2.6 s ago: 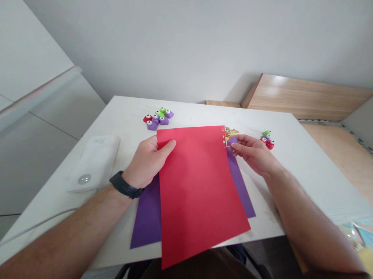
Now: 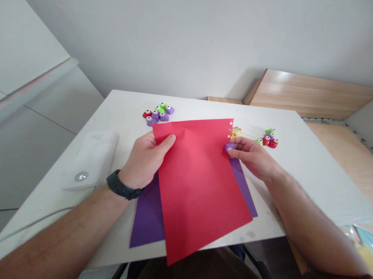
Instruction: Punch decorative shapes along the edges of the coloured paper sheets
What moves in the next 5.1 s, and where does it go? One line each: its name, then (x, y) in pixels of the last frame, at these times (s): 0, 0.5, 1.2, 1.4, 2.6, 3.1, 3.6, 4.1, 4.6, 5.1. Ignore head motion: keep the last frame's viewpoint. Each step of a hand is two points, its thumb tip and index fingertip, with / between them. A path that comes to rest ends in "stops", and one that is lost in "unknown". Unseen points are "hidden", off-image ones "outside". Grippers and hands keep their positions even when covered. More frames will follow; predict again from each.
purple craft punch: (230, 147) (230, 147) (229, 148) (230, 148) (231, 148) (231, 148) (230, 147) (236, 142) (242, 139) (241, 147)
right hand: (228, 152)/(228, 144) (227, 152)/(226, 145) (226, 153)/(225, 146) (226, 153)/(226, 146) (225, 152)/(227, 147) (226, 151)/(227, 146) (224, 152)/(226, 146) (234, 144)/(234, 138) (243, 139)/(240, 137) (237, 150)/(236, 144)

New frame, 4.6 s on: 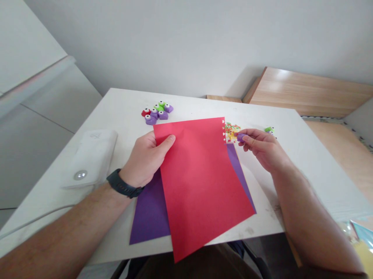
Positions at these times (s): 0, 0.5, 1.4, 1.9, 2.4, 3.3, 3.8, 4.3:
red paper sheet: (199, 177) (199, 178) (199, 178) (199, 179) (201, 185) (200, 195) (201, 185) (197, 181)
purple craft punch: (241, 137) (240, 145) (255, 140) stops
purple craft punch: (163, 115) (163, 115) (163, 115) (163, 115) (163, 115) (165, 115) (214, 120) (232, 139)
left hand: (179, 137)/(180, 133) (180, 137)/(180, 133) (179, 137)/(180, 132) (178, 135)/(181, 132) (181, 140)/(181, 141) (181, 142)/(183, 144) (179, 140)/(182, 141) (178, 134)/(179, 132)
right hand: (242, 137)/(239, 135) (236, 149)/(235, 142) (251, 139)/(252, 138) (258, 136)/(257, 133) (237, 129)/(238, 124) (166, 116)/(167, 112) (214, 127)/(213, 114) (233, 139)/(229, 132)

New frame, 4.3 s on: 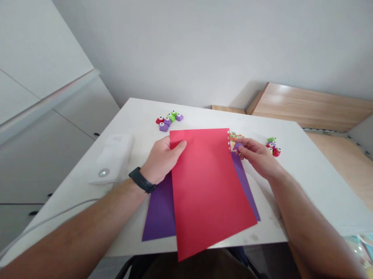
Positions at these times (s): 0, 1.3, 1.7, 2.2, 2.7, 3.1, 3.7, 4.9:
purple craft punch: (238, 146) (238, 153) stops
right hand: (239, 147)/(234, 141) (234, 154)/(232, 150) (234, 155)/(232, 150) stops

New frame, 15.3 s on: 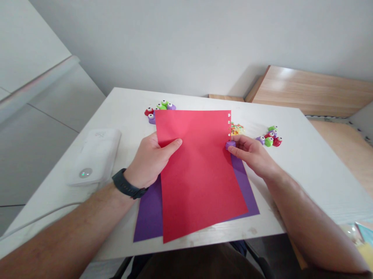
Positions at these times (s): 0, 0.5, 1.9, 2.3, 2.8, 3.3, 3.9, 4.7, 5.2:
purple craft punch: (231, 144) (231, 146) (232, 153) (233, 154) (232, 155) (232, 153) (231, 150) (231, 143) (235, 140)
right hand: (227, 148)/(227, 142) (226, 151)/(227, 144) (226, 160)/(225, 152) (226, 162)/(224, 153) (225, 163)/(224, 154) (225, 161)/(225, 154) (226, 157)/(229, 152) (230, 143)/(229, 146) (237, 138)/(233, 139)

